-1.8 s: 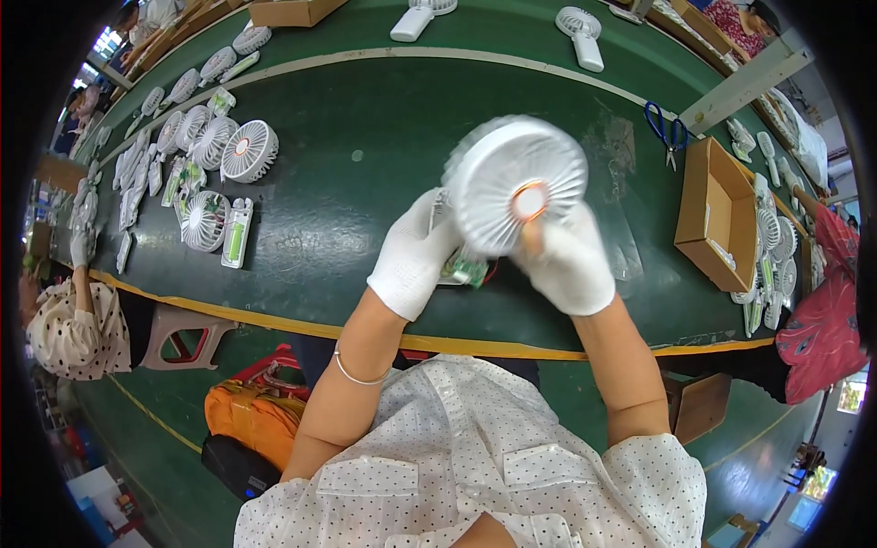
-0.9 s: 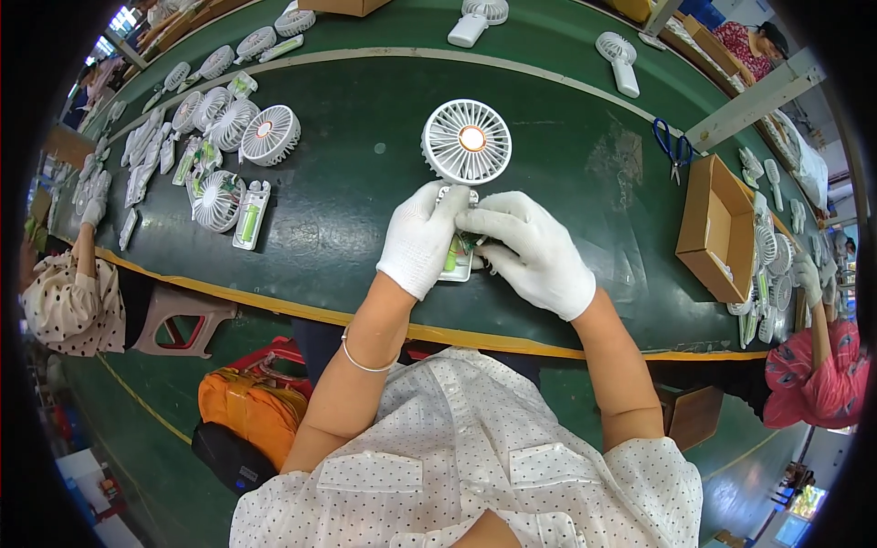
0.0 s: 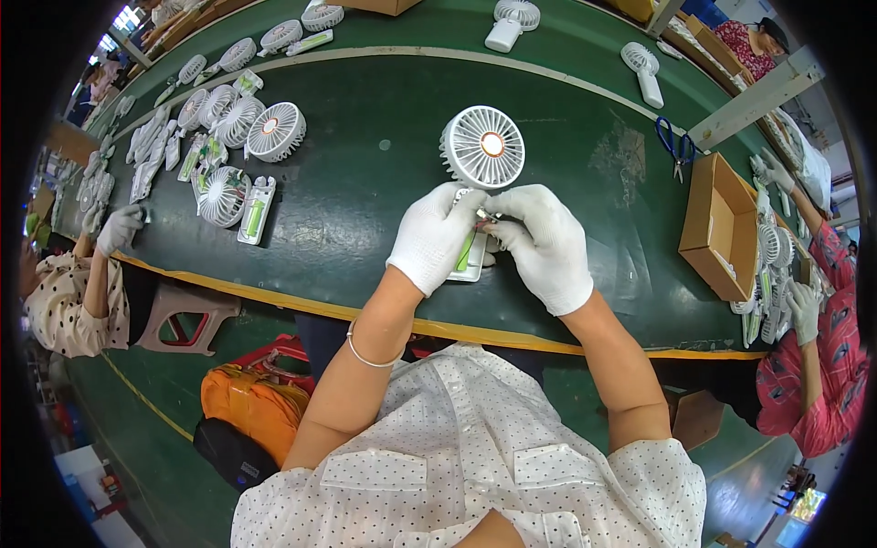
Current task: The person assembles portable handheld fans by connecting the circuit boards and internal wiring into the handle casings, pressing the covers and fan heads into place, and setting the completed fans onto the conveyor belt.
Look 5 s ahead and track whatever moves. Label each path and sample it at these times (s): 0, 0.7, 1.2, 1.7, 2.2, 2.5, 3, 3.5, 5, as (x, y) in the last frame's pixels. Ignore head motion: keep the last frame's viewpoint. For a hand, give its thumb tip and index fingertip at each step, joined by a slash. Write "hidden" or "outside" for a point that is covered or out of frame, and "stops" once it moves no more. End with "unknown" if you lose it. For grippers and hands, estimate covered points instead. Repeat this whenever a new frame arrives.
left hand: (478, 192)/(484, 203) (468, 180)/(488, 203) (465, 184)/(487, 203) (466, 185)/(486, 203) (469, 190)/(491, 206) (468, 191)/(486, 205) (482, 195)/(490, 215) (479, 203)/(489, 215) (475, 211)/(483, 200)
right hand: (499, 225)/(495, 203) (504, 216)/(495, 190) (504, 211)/(483, 193) (522, 206)/(508, 175) (507, 215)/(485, 197) (503, 223)/(478, 205) (503, 229)/(482, 214) (520, 197)/(518, 181) (494, 223)/(492, 204)

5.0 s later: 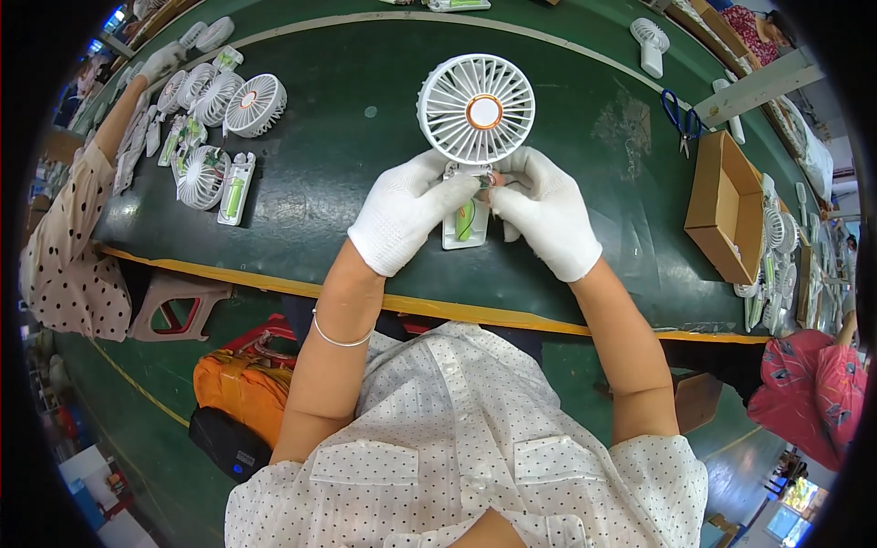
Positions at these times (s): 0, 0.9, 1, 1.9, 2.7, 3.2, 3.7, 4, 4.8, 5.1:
white handheld fan: (473, 137) (481, 137) (482, 137) (463, 128) (447, 131) (435, 141) (462, 155) (466, 158) (458, 153) (460, 150)
brown cardboard box: outside outside outside outside outside outside outside (633, 2) (732, 76) (761, 164)
left hand: (470, 180)/(478, 168) (482, 180)/(482, 168) (483, 177)/(483, 168) (460, 172)/(478, 158) (458, 162)/(474, 152) (455, 184)/(466, 162) (477, 203)/(490, 191) (478, 210)/(492, 195) (474, 193)/(487, 179) (476, 188)/(488, 173)
right hand: (490, 194)/(488, 172) (491, 193)/(497, 163) (490, 192)/(499, 162) (497, 179)/(468, 167) (472, 198)/(481, 134) (587, 159)/(583, 127) (656, 45)/(667, 23) (650, 43)/(664, 31) (737, 187)/(742, 169) (766, 236)/(751, 225)

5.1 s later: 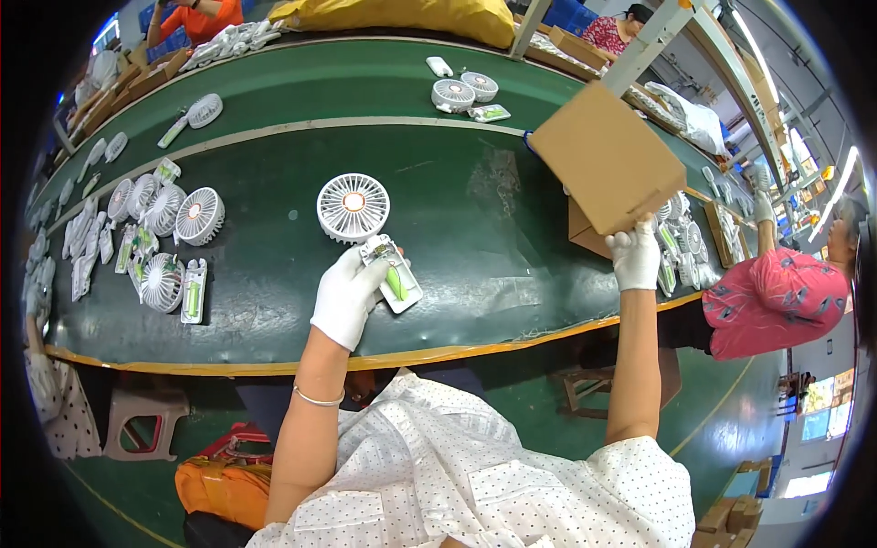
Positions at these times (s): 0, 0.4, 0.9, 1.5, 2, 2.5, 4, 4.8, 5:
white handheld fan: (366, 233) (342, 238) (322, 230) (329, 230) (363, 228) (361, 232) (320, 218) (355, 239) (351, 229)
brown cardboard box: (607, 158) (621, 156) (327, 9) hidden hidden hidden hidden hidden hidden
white plastic handle cover: hidden hidden hidden hidden (615, 211) (593, 178) (368, 249) (394, 287) (388, 281)
left hand: (383, 260)/(391, 246) (387, 264)/(392, 252) (406, 266)/(410, 257) (402, 270)/(408, 264) (385, 268)/(393, 259) (388, 273)/(394, 259) (374, 260)/(372, 230) (394, 272)/(401, 253) (393, 274)/(398, 249)
right hand: (644, 212)/(631, 211) (656, 202)/(638, 198) (383, 33)/(392, 14) (380, 204)/(360, 180) (616, 211)/(618, 206) (610, 186)/(611, 167) (391, 278)/(386, 237) (393, 318)/(400, 321) (395, 310)/(392, 321)

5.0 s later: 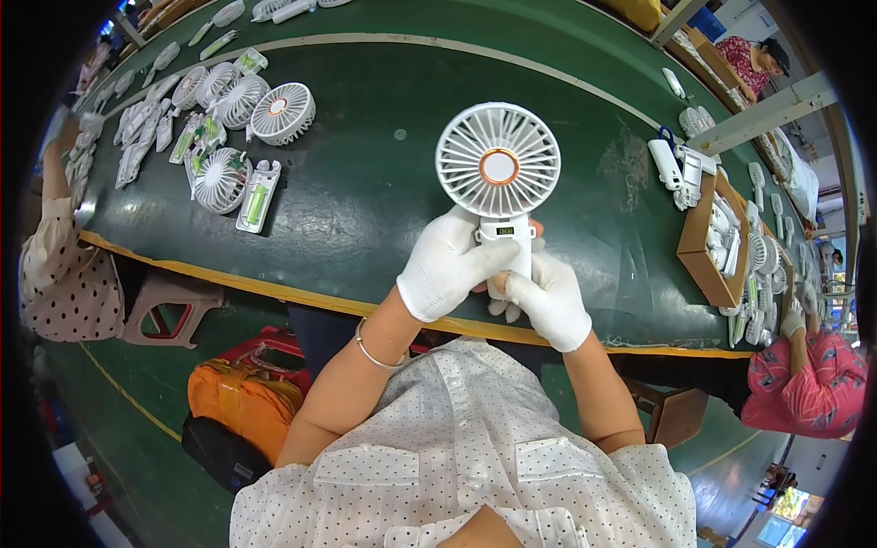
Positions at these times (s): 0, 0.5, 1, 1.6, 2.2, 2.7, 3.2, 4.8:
white handheld fan: (500, 185) (510, 79) (575, 20) (695, 114) stops
white handheld fan: (695, 123) (695, 123) (695, 123) (695, 123) (719, 134) (746, 113) (528, 220) (561, 190)
white plastic handle cover: (510, 249) (556, 139) (589, 65) (616, 81) stops
left hand: (514, 242)/(523, 213) (482, 207)/(489, 191) (494, 219)/(504, 208) (508, 246)/(520, 228) (520, 260)/(535, 241) (529, 263)/(538, 246) (502, 215)/(483, 181) (533, 328)/(552, 284)
right hand: (497, 277)/(487, 285) (555, 158)/(564, 134) (578, 61)/(587, 54) (759, 196)/(756, 190) (717, 173)/(725, 164) (783, 172)/(785, 176) (516, 284)/(511, 282) (617, 170)/(571, 146)

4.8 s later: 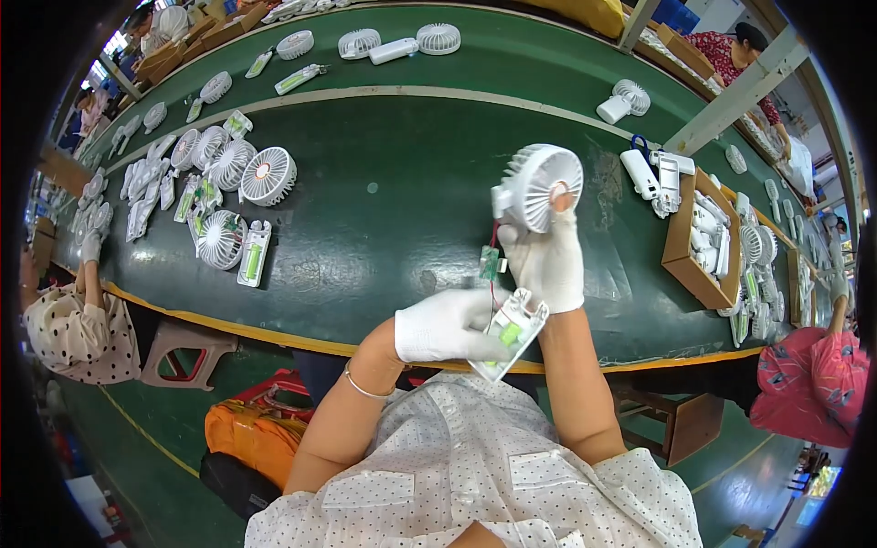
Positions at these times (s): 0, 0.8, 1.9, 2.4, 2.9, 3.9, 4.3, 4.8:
white handheld fan: (529, 219) (479, 260) (448, 218) (465, 224) (466, 229) stops
left hand: (507, 357)/(526, 312) (405, 226)/(433, 217) (445, 247)/(458, 235) (460, 250)/(468, 245) (468, 248)/(480, 259) (451, 236)/(474, 252) (452, 251)/(469, 251) (456, 237)/(473, 260)
right hand: (571, 191)/(529, 175) (524, 258)/(487, 219) (477, 283)/(461, 251) (480, 287)/(452, 263) (496, 273)/(478, 258) (484, 264)/(467, 246) (483, 273)/(455, 256) (478, 280)/(461, 269)

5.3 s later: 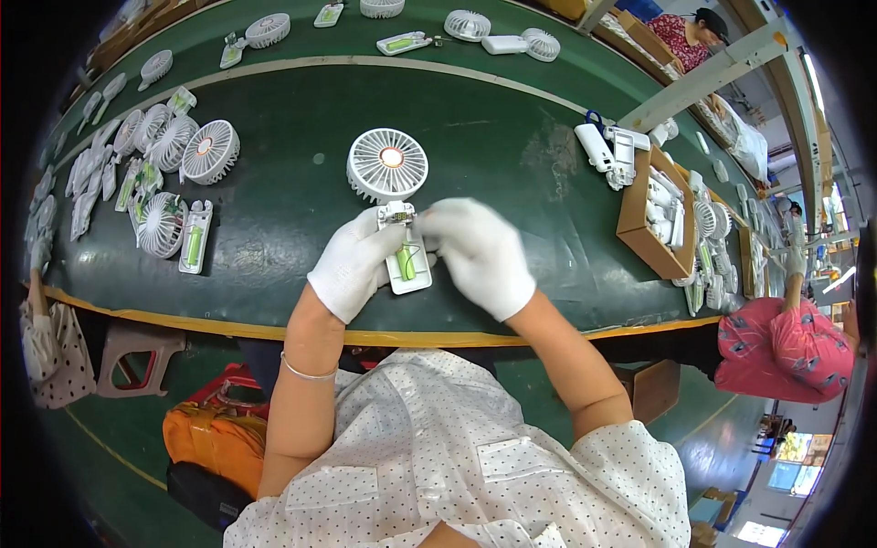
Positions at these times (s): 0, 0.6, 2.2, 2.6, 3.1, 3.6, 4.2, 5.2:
white handheld fan: (393, 192) (398, 180) (380, 162) (354, 184) (392, 191) (412, 201) (410, 202) (429, 18)
white plastic handle cover: (595, 147) (598, 135) (408, 219) (389, 234) (414, 254) (433, 276) (419, 255) (434, 33)
left hand: (404, 229)/(418, 216) (414, 225)/(421, 207) (400, 223)/(406, 190) (384, 213)/(392, 185) (408, 231)/(419, 204) (397, 248)/(440, 209) (435, 261)/(435, 220) (390, 220)/(411, 209)
right hand: (449, 242)/(427, 227) (595, 146)/(602, 127) (421, 248)/(425, 193) (419, 259)/(410, 238) (410, 277)/(402, 272) (454, 274)/(402, 292) (389, 286)/(388, 253) (432, 44)/(441, 28)

